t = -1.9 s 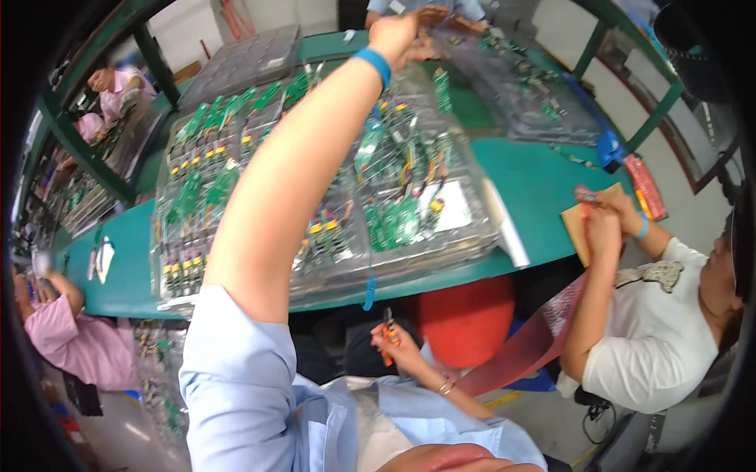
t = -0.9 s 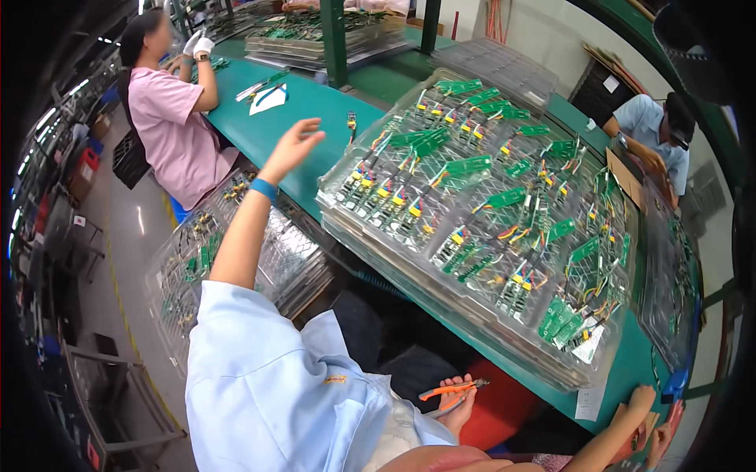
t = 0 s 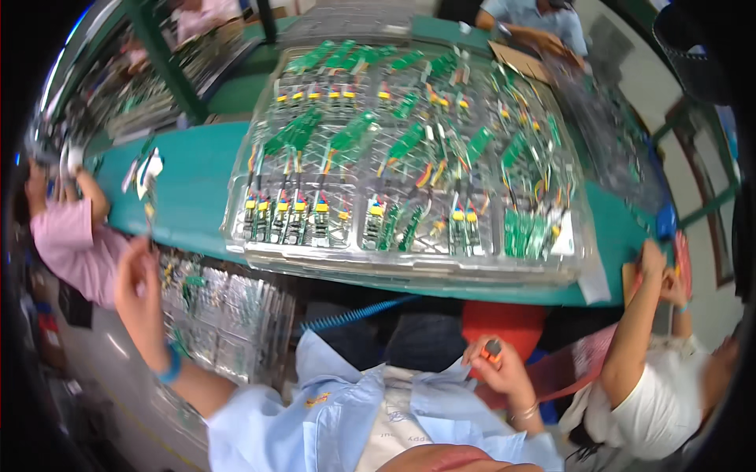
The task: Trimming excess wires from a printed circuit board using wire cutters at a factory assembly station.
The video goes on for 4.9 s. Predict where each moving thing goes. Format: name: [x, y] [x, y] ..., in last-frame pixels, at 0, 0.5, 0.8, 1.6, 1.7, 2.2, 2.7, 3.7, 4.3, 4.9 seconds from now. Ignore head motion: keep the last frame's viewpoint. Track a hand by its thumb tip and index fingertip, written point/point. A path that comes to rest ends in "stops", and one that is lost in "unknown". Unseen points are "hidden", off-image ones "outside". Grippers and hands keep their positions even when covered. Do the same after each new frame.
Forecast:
orange-handled wire cutters: [491, 352] [457, 351] [546, 339] [520, 304] [522, 303] [519, 303] [513, 317] [478, 323] [486, 333] [479, 329]
wired circuit board pair with digit display: [150, 212] [442, 354] [526, 325] [483, 254] [481, 251] [488, 253] [474, 260] [461, 264] [465, 283] [452, 280]
left hand: [151, 266]/[148, 247] [413, 336]/[433, 329] [470, 357]/[495, 336] [501, 276]/[503, 262] [500, 273]/[498, 257] [501, 272]/[500, 257] [481, 255]/[498, 239] [470, 265]/[470, 234] [471, 264]/[474, 236] [455, 271]/[432, 221]
right hand: [470, 361]/[469, 355] [438, 365]/[448, 348] [505, 354]/[520, 332] [514, 305]/[497, 290] [513, 306]/[501, 289] [512, 309]/[498, 290] [497, 323]/[491, 303] [476, 329]/[460, 312] [477, 354]/[456, 328] [484, 336]/[457, 332]

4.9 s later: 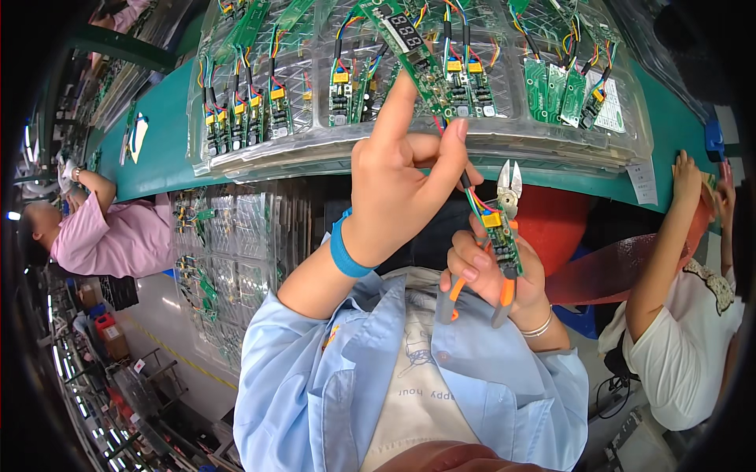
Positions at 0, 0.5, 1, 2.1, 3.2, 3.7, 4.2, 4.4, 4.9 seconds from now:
orange-handled wire cutters: [503, 224] [499, 216] [474, 214] [513, 263] hidden hidden hidden hidden hidden
wired circuit board pair with digit display: [455, 153] [438, 147] hidden outside hidden hidden hidden hidden hidden
stack of clear trays of circuit boards: [408, 71] [408, 71] [408, 71] [408, 71] [381, 20] [352, 21] [352, 29] [345, 34] [397, 23]
left hand: [458, 141]/[411, 74] [438, 148]/[391, 68] unknown
right hand: [511, 235]/[473, 228] [502, 214]/[474, 213] [463, 223]/[466, 213] [527, 254]/[519, 239] unknown

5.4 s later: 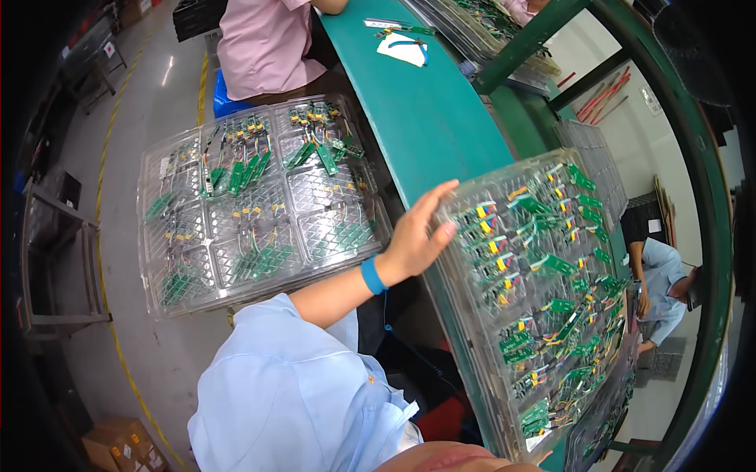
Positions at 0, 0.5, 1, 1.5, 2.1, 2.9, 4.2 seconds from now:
stack of clear trays of circuit boards: [537, 289] [517, 290] [534, 315] [553, 353] stops
wired green circuit board pair: hidden hidden hidden hidden [547, 391] [549, 462] outside
left hand: [452, 227]/[454, 188] [416, 193]/[433, 164] [385, 162]/[393, 135] [548, 409]/[566, 381] [541, 395]/[545, 390] [560, 461]/[554, 457] outside
right hand: [558, 434]/[552, 419] [533, 436]/[529, 415] [524, 433]/[535, 419] [516, 447]/[528, 445] outside outside outside

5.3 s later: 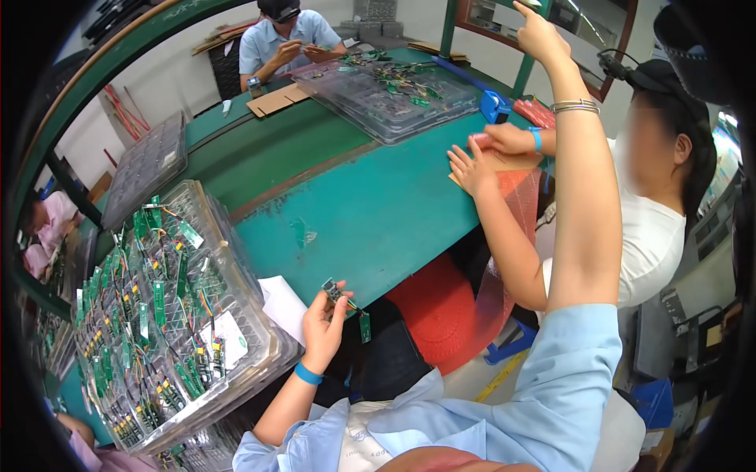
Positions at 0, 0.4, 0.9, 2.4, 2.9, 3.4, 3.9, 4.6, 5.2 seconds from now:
wired green circuit board pair: [343, 299] [338, 303] [343, 302] [339, 301] [335, 328] [350, 335] [349, 325] [342, 293] [341, 296]
black brush: hidden hidden hidden [375, 215] [398, 256] [397, 309] [410, 280] [368, 279] [348, 281]
left hand: [343, 299]/[341, 284] [341, 304]/[341, 288] [343, 310]/[342, 290] [336, 308]/[335, 290] [319, 328]/[334, 309] [337, 328]/[346, 314] [343, 325]/[339, 308] [341, 303]/[333, 293] [343, 302]/[331, 295]
right hand: [523, 27]/[521, 12] [473, 127]/[463, 85] [541, 359]/[546, 339] [416, 219]/[393, 202] [405, 291]/[393, 269] [369, 353]/[365, 333] [411, 303]/[404, 292] [396, 298]/[374, 271] [379, 306]/[348, 287]

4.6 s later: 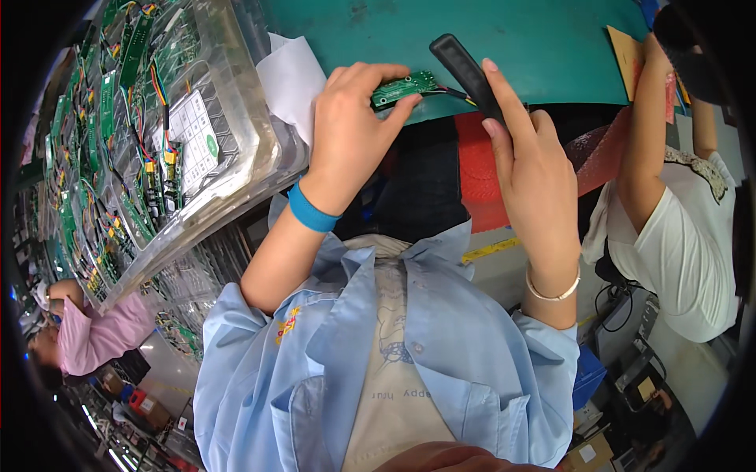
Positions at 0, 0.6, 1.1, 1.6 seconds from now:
wired green circuit board pair: [416, 86] [410, 89] [401, 97] [411, 88]
black brush: [472, 83] [439, 71] [413, 82] [446, 66]
left hand: [408, 100]/[401, 81] [410, 100]/[394, 82] [416, 96]/[400, 81] [399, 110]/[390, 62]
right hand: [501, 132]/[491, 76] [473, 131]/[437, 81] [478, 98]/[449, 50] [483, 102]/[451, 55]

